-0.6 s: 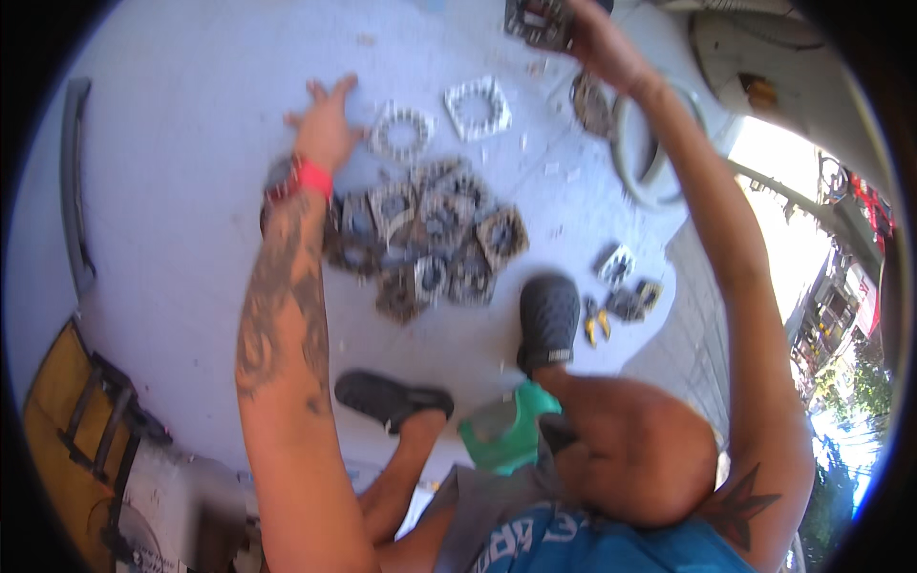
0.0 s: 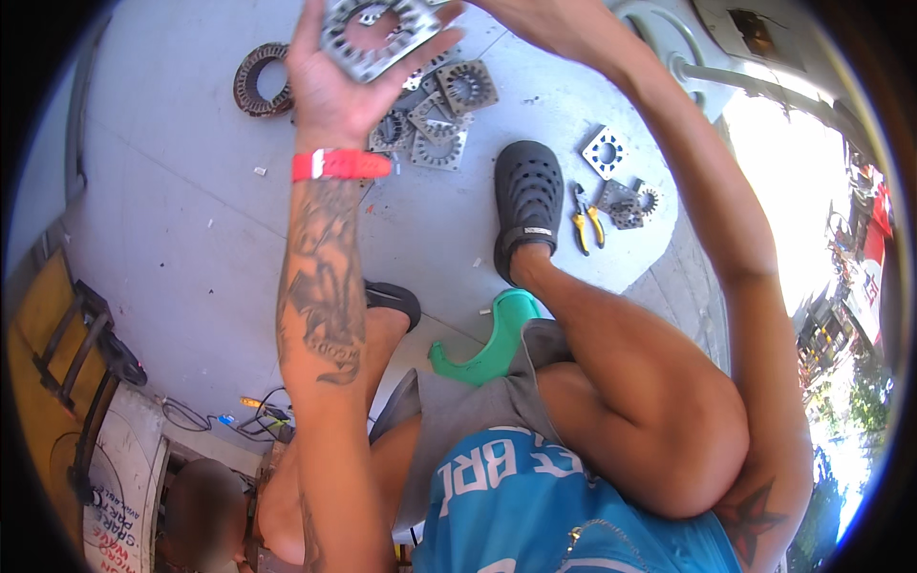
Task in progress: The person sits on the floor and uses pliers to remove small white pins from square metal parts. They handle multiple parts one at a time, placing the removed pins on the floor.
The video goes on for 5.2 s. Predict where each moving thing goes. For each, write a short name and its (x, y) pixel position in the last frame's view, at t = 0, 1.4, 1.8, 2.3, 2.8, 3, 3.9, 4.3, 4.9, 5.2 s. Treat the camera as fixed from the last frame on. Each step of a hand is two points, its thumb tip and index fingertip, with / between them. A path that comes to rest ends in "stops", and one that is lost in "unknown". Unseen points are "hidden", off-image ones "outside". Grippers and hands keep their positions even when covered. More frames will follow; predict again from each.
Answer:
square slotted metal stator core: (378, 30) (288, 181) (281, 150) (294, 148) stops
yellow-handled pliers: (586, 218) (381, 138) (397, 129) (432, 89) (392, 119) (387, 134) (375, 123) (380, 130) (377, 143) (371, 134)
left hand: outside (230, 193)/(272, 137) (214, 169)/(254, 106) (243, 163)/(270, 110) (252, 162)/(260, 117) (266, 163)/(269, 117) (249, 163)/(263, 127) (242, 171)/(270, 120) (266, 185)/(270, 121) (274, 180)/(269, 123)
right hand: outside (449, 152)/(386, 126) (456, 149)/(407, 117) (419, 138)/(408, 108) (442, 137)/(423, 117) (419, 155)/(412, 129) (413, 141)/(406, 106) (410, 147)/(396, 114) (404, 170)/(415, 149) (400, 150)/(397, 124)

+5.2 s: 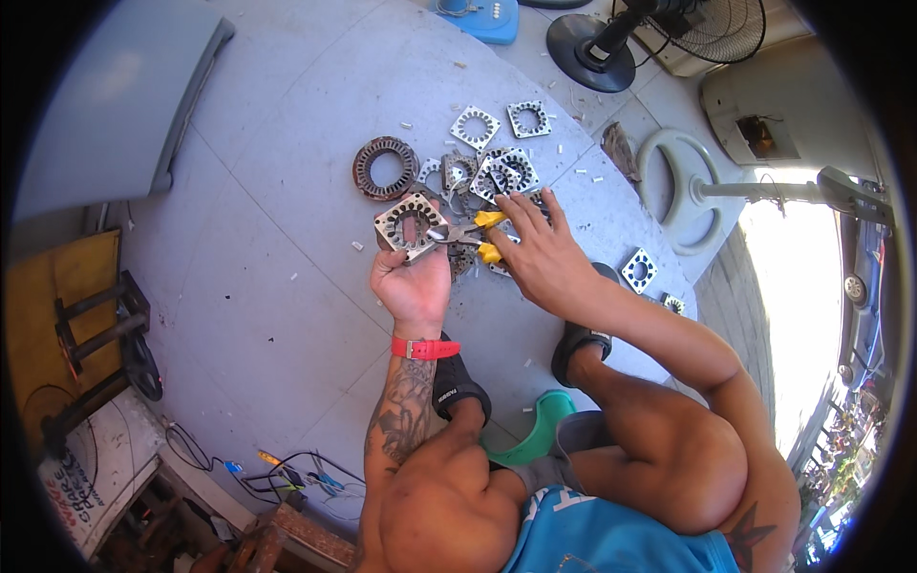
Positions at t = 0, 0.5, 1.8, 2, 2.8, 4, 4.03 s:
square slotted metal stator core: (411, 228) (417, 232) (408, 236) (407, 236) (414, 232) (382, 244) (382, 243)
yellow-handled pliers: (477, 235) (478, 236) (469, 245) (486, 223) (479, 240) (440, 258) (439, 259)
left hand: (394, 251)/(392, 204) (389, 240)/(391, 213) (388, 250)/(379, 212) (393, 247)/(379, 214) (408, 252)/(385, 216) (351, 252)/(352, 242) (351, 253)/(352, 243)
right hand: (499, 251)/(499, 231) (512, 254)/(501, 227) (490, 266)/(492, 243) (487, 256)/(487, 236) (491, 261)/(490, 247) (464, 281)/(463, 258) (462, 284)/(463, 262)

